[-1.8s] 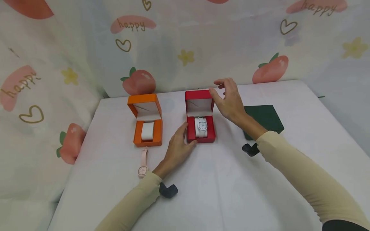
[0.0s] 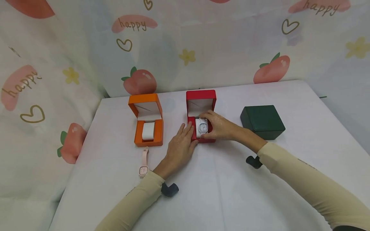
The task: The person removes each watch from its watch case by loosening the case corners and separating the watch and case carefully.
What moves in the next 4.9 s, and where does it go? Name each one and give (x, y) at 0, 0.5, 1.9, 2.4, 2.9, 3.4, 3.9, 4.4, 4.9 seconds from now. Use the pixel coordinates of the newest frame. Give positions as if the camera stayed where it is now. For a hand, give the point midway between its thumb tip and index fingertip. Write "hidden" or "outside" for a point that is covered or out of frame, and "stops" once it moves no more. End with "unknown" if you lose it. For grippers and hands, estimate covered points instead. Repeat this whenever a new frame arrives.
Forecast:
white wristwatch: (203, 128) (204, 128) (205, 144) (201, 149) (200, 150) (201, 149) stops
white watch cushion: (201, 128) (201, 127) (201, 144) (199, 151) (197, 151) (197, 151) stops
right hand: (207, 127) (206, 126) (206, 143) (202, 150) (200, 152) (202, 150) (206, 148) stops

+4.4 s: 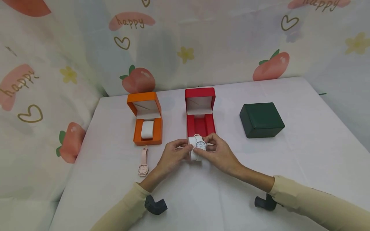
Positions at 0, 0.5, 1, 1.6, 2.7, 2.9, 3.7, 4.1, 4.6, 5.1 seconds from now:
white wristwatch: (201, 146) (201, 145) (202, 146) (200, 145) (200, 148) (200, 148) (201, 150) (201, 152) (202, 159) (203, 159)
white watch cushion: (195, 149) (194, 148) (195, 149) (193, 149) (193, 151) (193, 151) (187, 145) stops
left hand: (198, 144) (197, 143) (198, 144) (195, 144) (195, 146) (195, 146) (189, 141) stops
right hand: (205, 147) (205, 145) (206, 146) (205, 146) (206, 148) (206, 149) (207, 150) (208, 152) (210, 157) (210, 162)

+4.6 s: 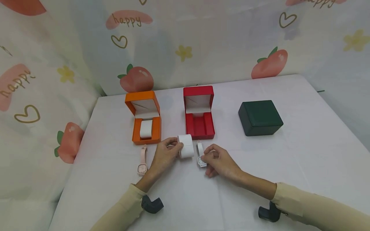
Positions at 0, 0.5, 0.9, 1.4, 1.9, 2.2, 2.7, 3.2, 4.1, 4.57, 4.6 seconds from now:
white watch cushion: (186, 146) (186, 147) (186, 146) (186, 146) (185, 142) (184, 138) (189, 133) (187, 126) (199, 122) stops
left hand: (188, 142) (188, 143) (188, 142) (188, 142) (185, 137) (186, 132) (195, 133) (193, 127) (204, 122) stops
right hand: (209, 156) (209, 161) (209, 161) (207, 159) (207, 160) (207, 160) (206, 161) (211, 141) (216, 132) stops

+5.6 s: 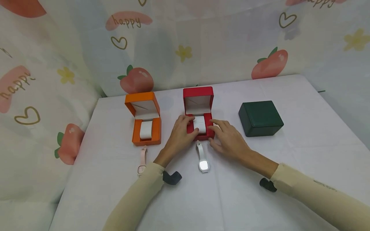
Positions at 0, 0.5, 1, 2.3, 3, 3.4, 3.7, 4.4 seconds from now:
left hand: (203, 124) (198, 125) (198, 126) (235, 127) (247, 126) (252, 125) (254, 127) (254, 127)
right hand: (215, 134) (205, 156) (205, 159) (243, 124) (271, 113) (271, 116) stops

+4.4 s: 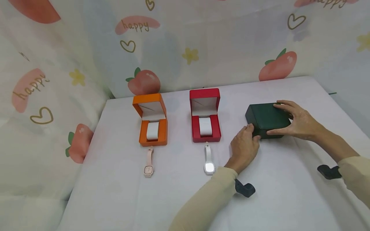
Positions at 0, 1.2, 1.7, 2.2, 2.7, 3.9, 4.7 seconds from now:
dark green watch box: (268, 121) (267, 118) (266, 113) stops
left hand: (261, 130) (262, 130) (262, 131) (262, 130) (262, 126) (268, 136) (269, 135)
right hand: (278, 120) (277, 105) (278, 90) (281, 91) (295, 92) (272, 121) (274, 121)

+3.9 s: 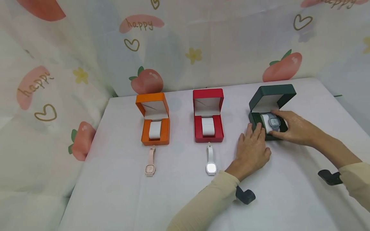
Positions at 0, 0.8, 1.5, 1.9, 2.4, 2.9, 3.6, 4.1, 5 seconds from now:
gray-blue wristwatch: (275, 122) (278, 124) (283, 127) (281, 136) (276, 141) (276, 144) (276, 144) (274, 143) (277, 147)
white watch cushion: (269, 123) (271, 122) (275, 127) (274, 138) (267, 144) (267, 146) (266, 147) (263, 146) (265, 149)
left hand: (272, 137) (272, 137) (271, 129) (278, 137) (272, 144) (273, 147) (272, 147) (270, 146) (271, 150)
right hand: (276, 123) (278, 123) (283, 126) (280, 137) (274, 142) (275, 144) (275, 145) (275, 143) (280, 145)

